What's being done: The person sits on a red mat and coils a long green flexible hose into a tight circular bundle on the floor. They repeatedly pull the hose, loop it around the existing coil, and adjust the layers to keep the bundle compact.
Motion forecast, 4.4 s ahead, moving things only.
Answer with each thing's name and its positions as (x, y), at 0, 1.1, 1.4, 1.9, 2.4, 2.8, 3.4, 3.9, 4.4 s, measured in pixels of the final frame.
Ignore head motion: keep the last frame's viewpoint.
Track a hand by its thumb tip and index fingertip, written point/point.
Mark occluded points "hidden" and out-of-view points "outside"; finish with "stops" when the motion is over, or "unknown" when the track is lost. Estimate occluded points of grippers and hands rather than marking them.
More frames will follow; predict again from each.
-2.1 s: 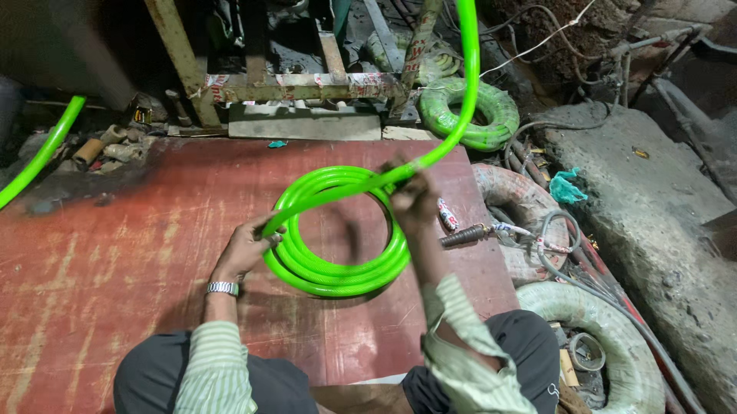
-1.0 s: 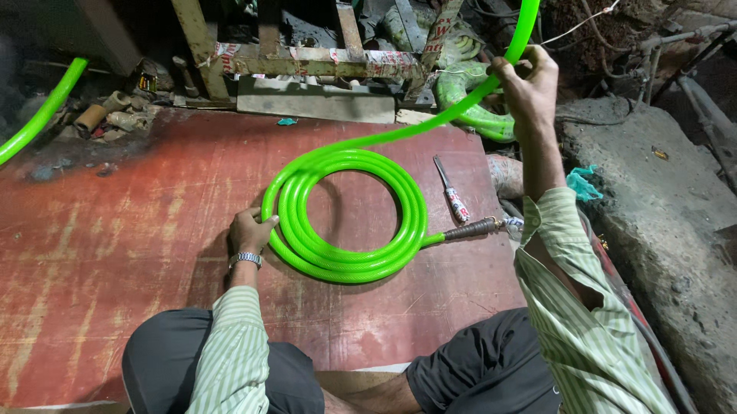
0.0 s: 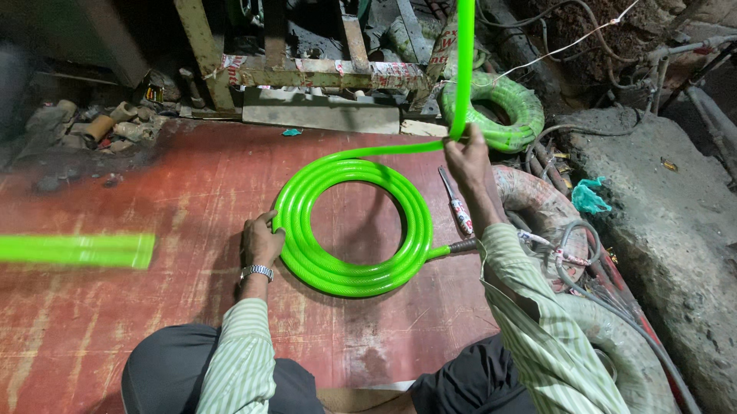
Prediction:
right hand: (449, 139)/(455, 128) (460, 131)/(480, 114) (476, 126)/(483, 107) (495, 155)/(504, 137) (467, 185)/(475, 166) (457, 202)/(466, 184) (450, 232)/(461, 213) (454, 252)/(465, 227) (438, 262)/(442, 243)

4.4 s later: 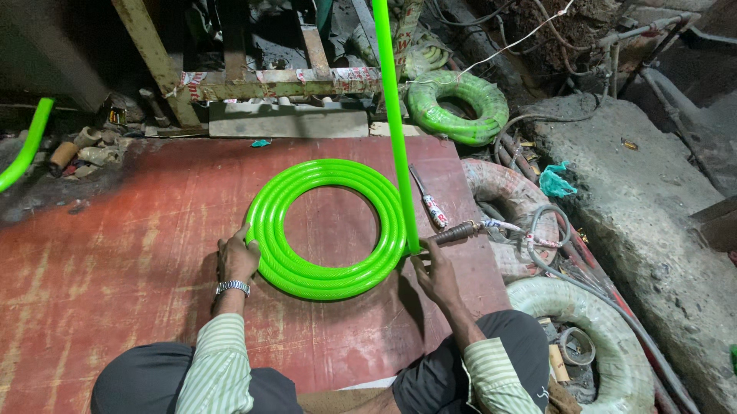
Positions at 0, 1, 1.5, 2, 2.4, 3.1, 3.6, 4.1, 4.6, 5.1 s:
left hand: (254, 241)/(248, 225) (260, 245)/(249, 228) (314, 204)/(303, 187) (328, 223)/(324, 209) (328, 229)/(335, 229) (262, 225)/(264, 208) (266, 224)/(265, 212) (250, 225)/(244, 220) (255, 241)/(249, 240) (256, 248)/(237, 244)
right hand: (412, 258)/(415, 239) (401, 265)/(399, 251) (398, 271)/(396, 255) (407, 255)/(408, 246) (403, 256)/(421, 242) (416, 240)/(427, 240) (410, 249)/(425, 241) (392, 258)/(412, 245) stops

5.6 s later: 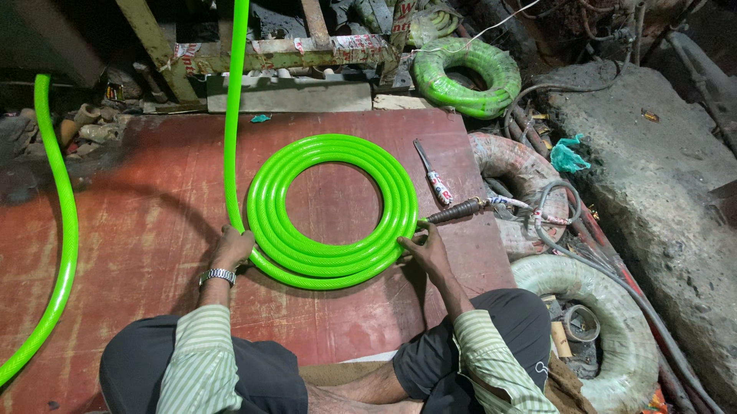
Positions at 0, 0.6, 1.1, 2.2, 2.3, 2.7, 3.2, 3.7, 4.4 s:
long green flexible hose: (332, 148) (332, 148) (331, 148) (329, 148) (327, 148) (316, 152) (303, 153) (301, 154) (306, 152)
left hand: (254, 235)/(234, 232) (245, 237)/(226, 231) (251, 235)/(233, 229) (242, 225)/(235, 217) (237, 222)/(228, 210) (259, 219)/(271, 193) (245, 218)/(244, 212) (244, 220)/(237, 209) (239, 222)/(242, 206)
right hand: (395, 238)/(417, 224) (396, 238)/(417, 224) (392, 238)/(413, 224) (410, 225)/(424, 219) (413, 225)/(425, 217) (343, 220)/(341, 219) (508, 31)/(484, 19) outside (368, 70)/(370, 51)

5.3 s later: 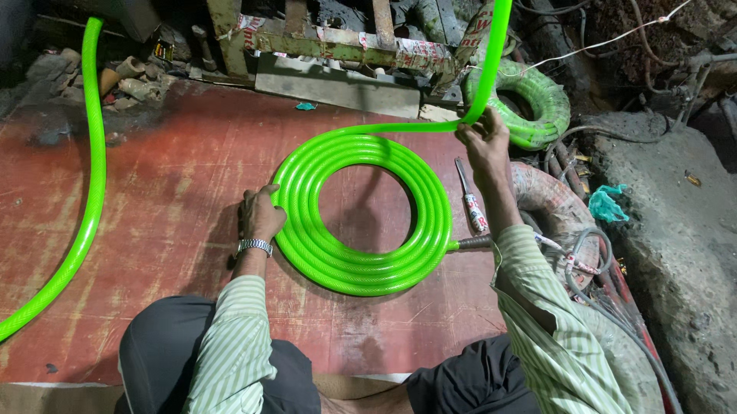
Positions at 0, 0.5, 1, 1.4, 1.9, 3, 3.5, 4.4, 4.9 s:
long green flexible hose: (363, 149) (366, 148) (368, 147) (367, 147) (368, 146) (376, 150) stops
left hand: (276, 207)/(277, 187) (275, 207)/(277, 188) (275, 207)/(277, 189) (275, 208)/(276, 188) (266, 207)/(262, 190) (281, 217)/(272, 192) stops
right hand: (460, 126)/(471, 106) (454, 141)/(460, 121) (453, 156)/(457, 141) (469, 166)/(475, 153) (470, 153)/(479, 144) (499, 172)/(509, 162) (495, 199)/(503, 188) (452, 244)/(465, 223) (447, 248)/(453, 223)

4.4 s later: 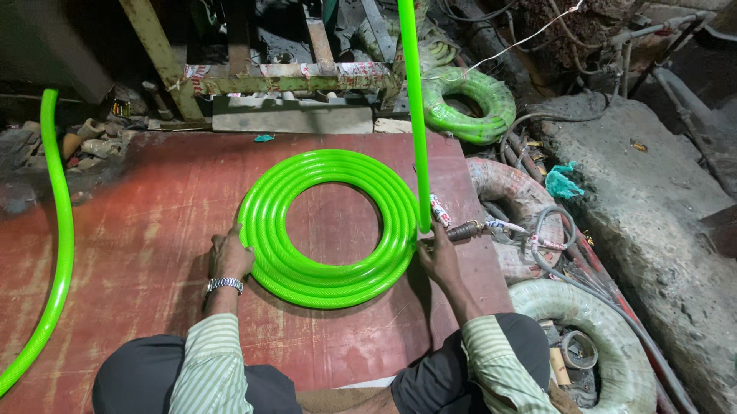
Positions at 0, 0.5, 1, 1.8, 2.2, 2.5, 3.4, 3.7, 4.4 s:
left hand: (248, 247)/(239, 225) (253, 246)/(242, 227) (317, 149)/(309, 142) (305, 166)/(295, 150) (311, 186)/(304, 170) (306, 204)/(299, 189) (297, 240)/(290, 213) (296, 246)/(291, 225) (282, 239)/(279, 253)
right hand: (416, 243)/(425, 221) (412, 248)/(414, 223) (411, 249)/(408, 228) (422, 251)/(411, 226) (422, 235)/(426, 224) stops

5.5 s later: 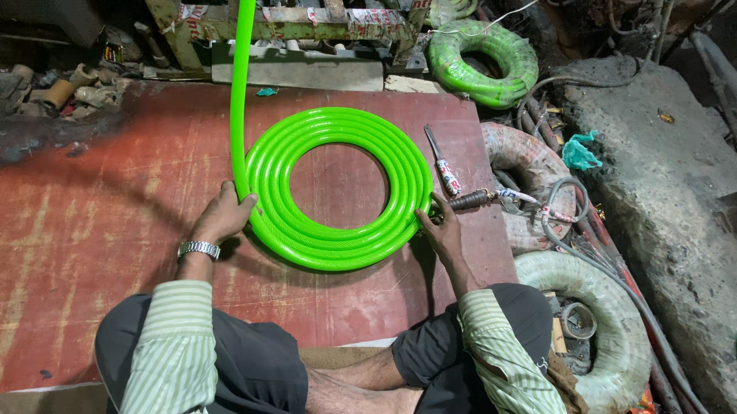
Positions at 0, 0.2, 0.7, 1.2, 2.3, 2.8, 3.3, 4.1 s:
long green flexible hose: (339, 125) (339, 126) (337, 125) (333, 126) (330, 124) (319, 124) (320, 122) (326, 122)
left hand: (257, 197)/(239, 192) (257, 201)/(238, 193) (256, 202)/(236, 190) (243, 187)/(230, 175) (254, 186)/(255, 161) (252, 192)/(254, 164) (248, 190)/(243, 164) (246, 191)/(245, 165)
right hand: (415, 207)/(433, 190) (413, 209)/(432, 191) (385, 239)/(386, 228) (350, 274)/(345, 268) (304, 226)/(305, 218) (390, 9)/(391, 34) outside outside

